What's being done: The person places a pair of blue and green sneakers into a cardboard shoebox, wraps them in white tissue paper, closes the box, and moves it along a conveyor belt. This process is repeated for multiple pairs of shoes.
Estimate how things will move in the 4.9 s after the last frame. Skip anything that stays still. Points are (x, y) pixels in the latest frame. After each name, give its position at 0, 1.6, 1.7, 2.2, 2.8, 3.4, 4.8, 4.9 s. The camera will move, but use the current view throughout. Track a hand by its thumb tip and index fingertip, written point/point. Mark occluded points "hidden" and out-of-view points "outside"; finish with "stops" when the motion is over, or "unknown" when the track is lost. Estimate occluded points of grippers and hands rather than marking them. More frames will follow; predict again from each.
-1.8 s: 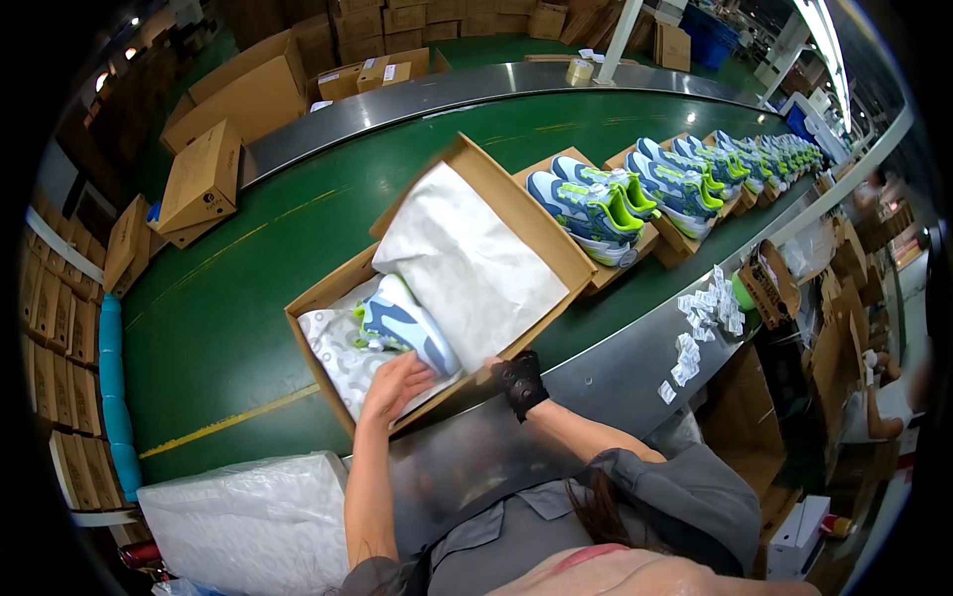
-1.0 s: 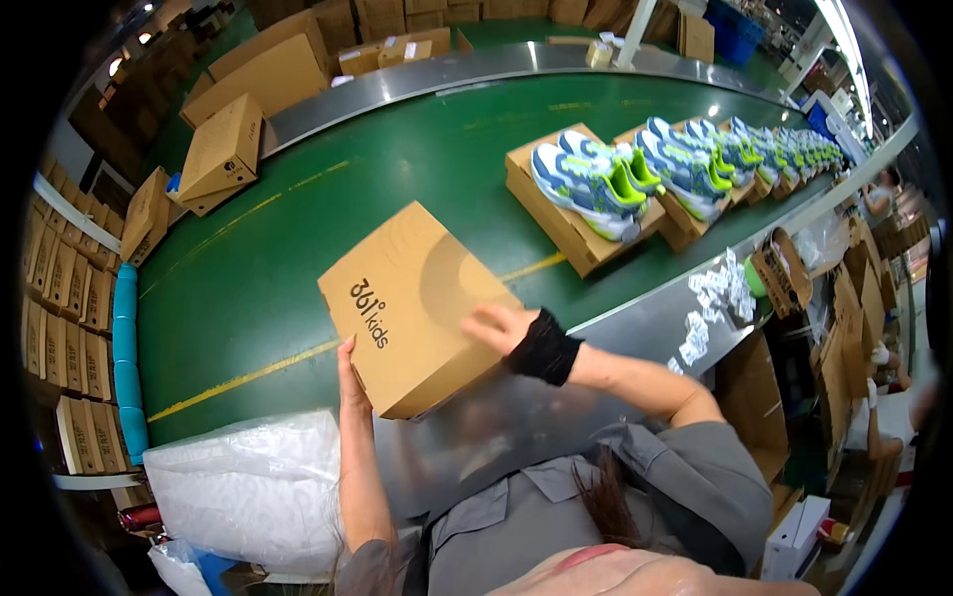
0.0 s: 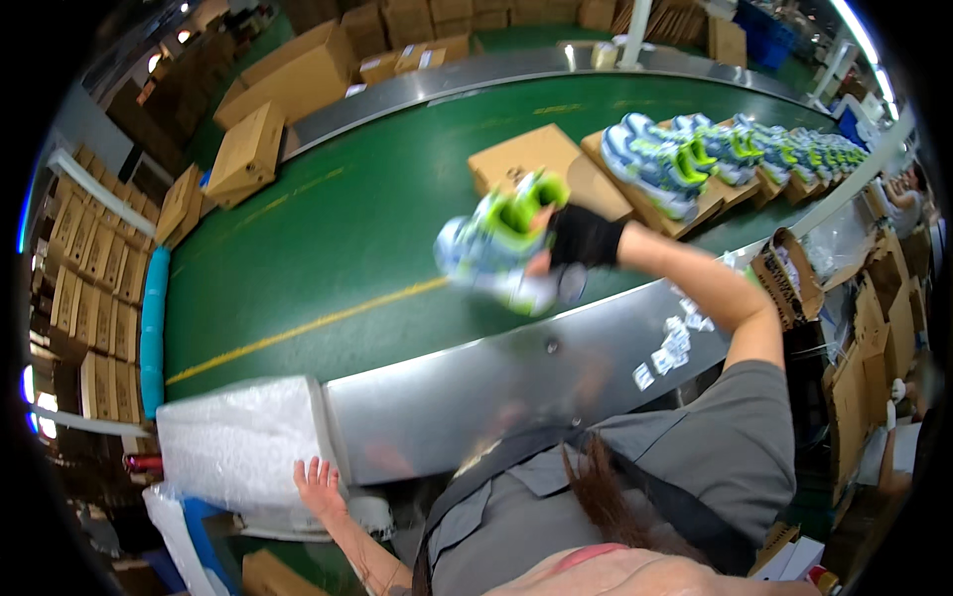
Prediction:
brown cardboard shoebox: (548, 176) (495, 228) (490, 231) (478, 255) (469, 252) (454, 261) (397, 287) (397, 287)
blue and green sneaker: (491, 261) (506, 411) stops
blue and green sneaker: (521, 212) (502, 365) stops
white tissue paper sheet: hidden hidden hidden hidden (254, 437) (250, 449) (428, 239) (436, 238)
left hand: (297, 467)/(300, 461) (482, 311)/(456, 268) (480, 312)/(451, 269) (387, 328)/(373, 322) (309, 452)/(286, 452) (311, 448)/(302, 452) (423, 284)/(391, 248) (419, 293)/(388, 258)
right hand: (534, 274)/(520, 234) (515, 302)/(535, 261) (517, 301)/(533, 263) (618, 265)/(629, 259) (464, 353)/(466, 333) (457, 353)/(457, 336) (590, 174)/(613, 166) (618, 172)/(639, 165)

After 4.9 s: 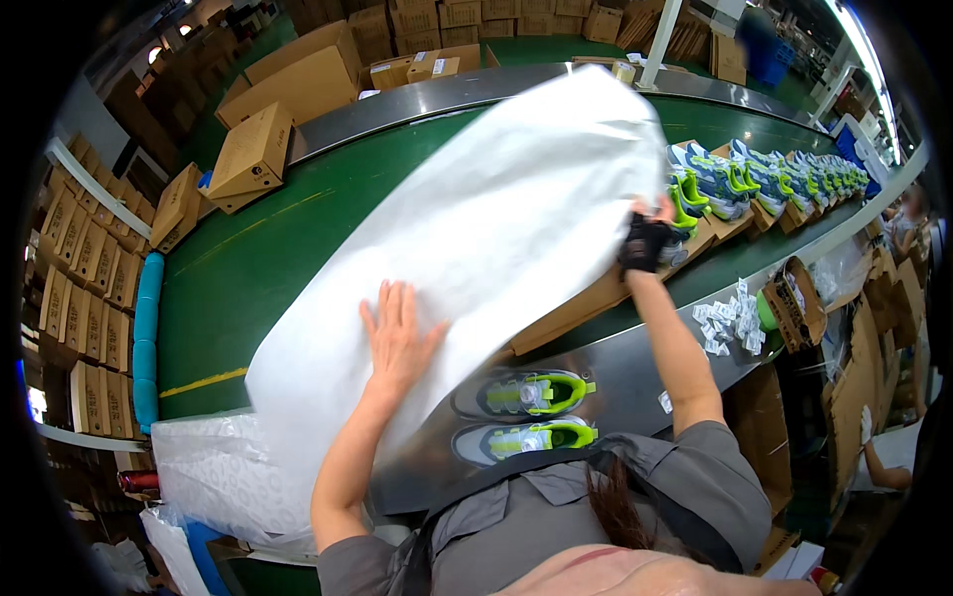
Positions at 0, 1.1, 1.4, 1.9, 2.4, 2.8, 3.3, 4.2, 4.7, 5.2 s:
brown cardboard shoebox: (569, 313) (569, 313) (569, 313) (569, 313) (569, 313) (569, 313) (436, 298) (411, 332) (490, 367) (461, 343)
blue and green sneaker: (524, 440) (475, 428) (426, 288) hidden hidden hidden hidden hidden hidden hidden
blue and green sneaker: (521, 395) (521, 395) (521, 395) (521, 395) (513, 396) (452, 388) (403, 287) hidden hidden hidden
white tissue paper sheet: (454, 268) (501, 281) (473, 257) (472, 263) (464, 269) (415, 291) (402, 302) hidden hidden hidden
left hand: (434, 324)/(403, 288) (353, 352)/(354, 349) (331, 330)/(331, 325) (341, 324)/(342, 318) (436, 338)/(424, 316) (440, 421)/(422, 373) (425, 313)/(427, 308) (348, 339)/(371, 336) (394, 320)/(403, 328) (382, 369)/(396, 350)
right hand: (633, 206)/(653, 199) (520, 455)/(518, 431) (434, 304)/(440, 294) (473, 322)/(479, 302) (551, 421)/(556, 401) (473, 407)/(466, 397) (504, 344)/(510, 336) (462, 393)/(440, 374) (558, 422)/(538, 417) (578, 344)/(570, 333)

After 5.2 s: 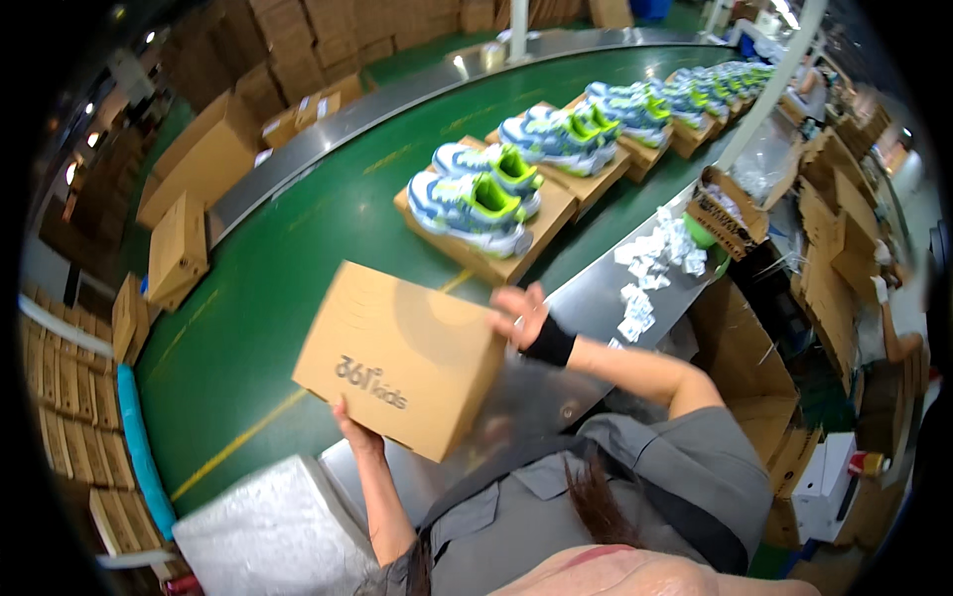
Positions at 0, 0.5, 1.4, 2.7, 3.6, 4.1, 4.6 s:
brown cardboard shoebox: (399, 358) outside hidden hidden hidden hidden hidden
brown cardboard shoebox: (488, 235) (488, 235) (488, 235) (488, 235) (350, 240) (357, 241) (373, 297)
blue and green sneaker: (468, 212) (462, 212) (493, 426) stops
blue and green sneaker: (488, 168) (481, 167) (477, 378) (463, 385) stops
white tissue paper sheet: hidden hidden hidden hidden (264, 538) (275, 540) (251, 507)
small white desiccant packet: (618, 352) (618, 352) (618, 352) (628, 336) (339, 248) hidden hidden
left hand: (337, 403)/(348, 382) outside (464, 361)/(453, 371) (312, 447)/(305, 441) (307, 528)/(312, 531) (323, 554)/(330, 556) (262, 521)/(261, 514)
right hand: (507, 324)/(493, 317) (505, 233)/(493, 197) (511, 379)/(501, 358) (615, 347)/(619, 340) (356, 230)/(353, 227) (399, 279)/(393, 236) (436, 308)/(444, 308)

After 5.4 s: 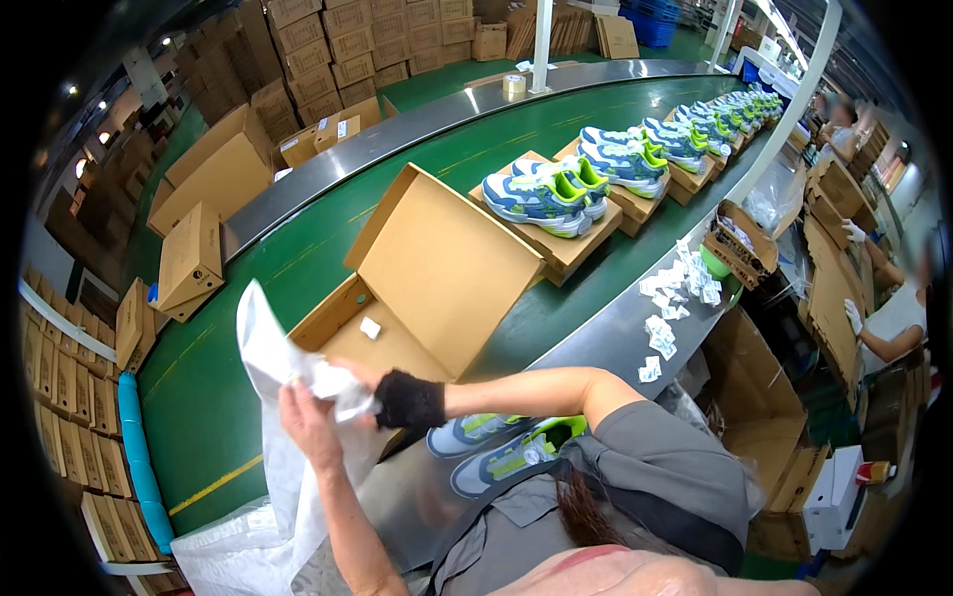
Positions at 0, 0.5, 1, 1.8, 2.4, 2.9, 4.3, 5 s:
brown cardboard shoebox: (402, 313) (402, 313) (402, 313) (402, 313) (402, 313) (402, 313) (402, 313) (347, 374)
blue and green sneaker: (517, 457) (517, 457) (517, 457) (512, 462) (313, 392) (359, 430) hidden hidden
blue and green sneaker: (476, 432) (476, 432) (476, 432) (476, 432) (476, 432) (476, 432) (328, 390) hidden
white tissue paper sheet: (305, 410) (429, 275) (428, 316) (422, 328) (359, 315) (315, 359) (332, 336) (332, 336)
left hand: (292, 385)/(301, 381) (340, 411)/(305, 395) (291, 453)/(290, 447) (280, 462)/(289, 458) (236, 443)/(240, 439) (243, 365)/(260, 363) (315, 434)/(306, 413) (286, 423)/(298, 416)
right hand: (367, 427)/(340, 357) (556, 151)/(584, 139) (586, 183)/(627, 160) (566, 461)/(537, 442) (355, 406)/(347, 343) (337, 416)/(345, 382) (432, 408)/(404, 386) (431, 385)/(414, 366)

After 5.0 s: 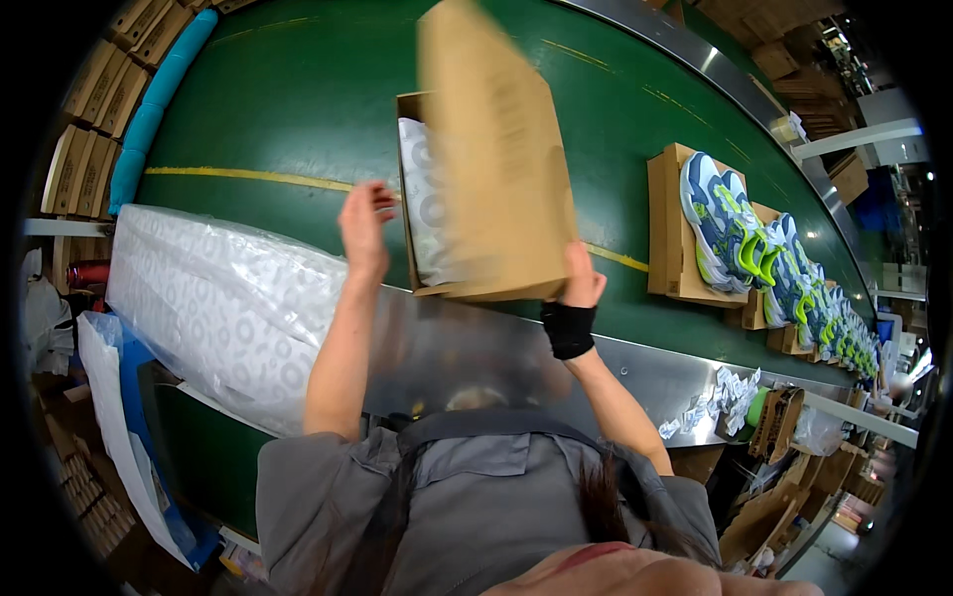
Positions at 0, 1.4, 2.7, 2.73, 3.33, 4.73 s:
brown cardboard shoebox: (484, 186) (227, 469) hidden hidden hidden hidden
brown cardboard shoebox: (685, 231) (685, 231) (640, 209) (613, 215) (597, 230) (524, 244)
blue and green sneaker: (715, 223) (706, 221) (541, 398) stops
blue and green sneaker: (746, 223) (751, 226) (553, 348) stops
small white desiccant packet: hidden (670, 426) (670, 426) (670, 426) (667, 404) (548, 257)
left hand: (383, 181)/(398, 182) (221, 455)/(238, 437) (589, 316)/(587, 286) (576, 318)/(574, 292) (549, 314)/(539, 303) (231, 274)/(244, 262)
right hand: (560, 283)/(567, 255) (720, 251)/(739, 232) (657, 317)/(703, 280) (674, 326)/(715, 289) (650, 401)/(656, 401) (564, 348)/(565, 314)

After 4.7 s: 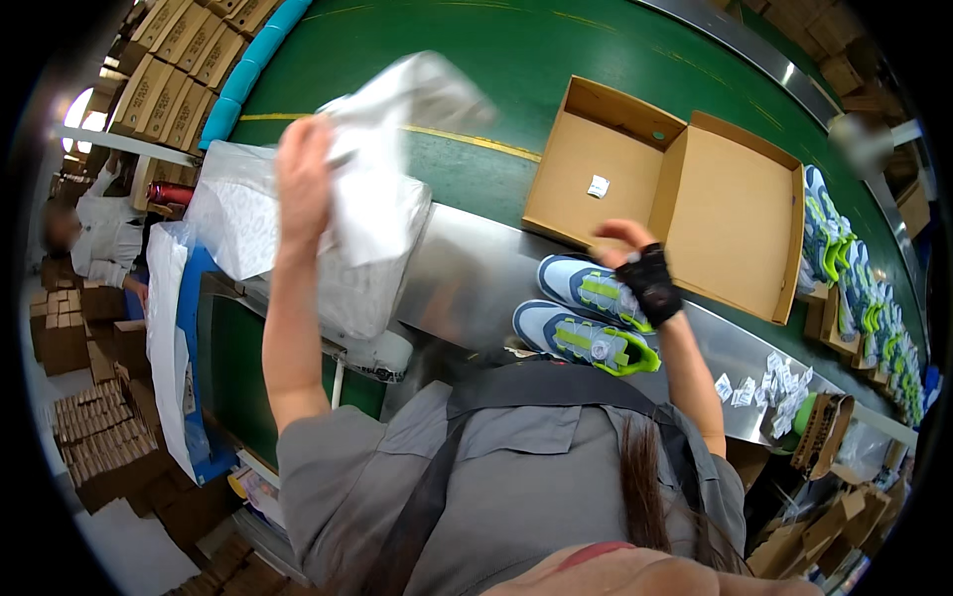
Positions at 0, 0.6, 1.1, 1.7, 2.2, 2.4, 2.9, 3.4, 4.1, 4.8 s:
blue and green sneaker: (584, 340) (584, 340) (584, 340) (584, 340) (584, 340) (584, 340) (579, 340) (603, 159) (516, 214) hidden
blue and green sneaker: (593, 291) (593, 291) (593, 291) (593, 291) (593, 291) (593, 291) (593, 291) (593, 291) (593, 291) (587, 245)
white tissue paper sheet: (372, 156) (618, 137) (659, 115) (738, 161) (762, 231) (661, 176) (632, 167) (561, 139) (628, 167) (607, 132)
white tissue paper sheet: hidden hidden hidden (432, 105) (383, 101) (365, 125) stops
left hand: (323, 130)/(334, 129) (689, 199)/(666, 123) (571, 129)/(578, 108) (422, 126)/(410, 126) (329, 162)/(312, 167) (388, 163)/(368, 170) (464, 38)/(477, 70) (422, 100)/(421, 98) (543, 153)/(558, 127) (540, 271)/(553, 208)
right hand: (602, 257)/(606, 228) (722, 192)/(713, 201) (696, 169)/(688, 188) (831, 242)/(821, 239) (817, 348)/(818, 344) (809, 338)/(797, 341) (595, 379)/(612, 355) (622, 176)/(625, 200) (740, 243)/(748, 236) (573, 275)/(583, 250)

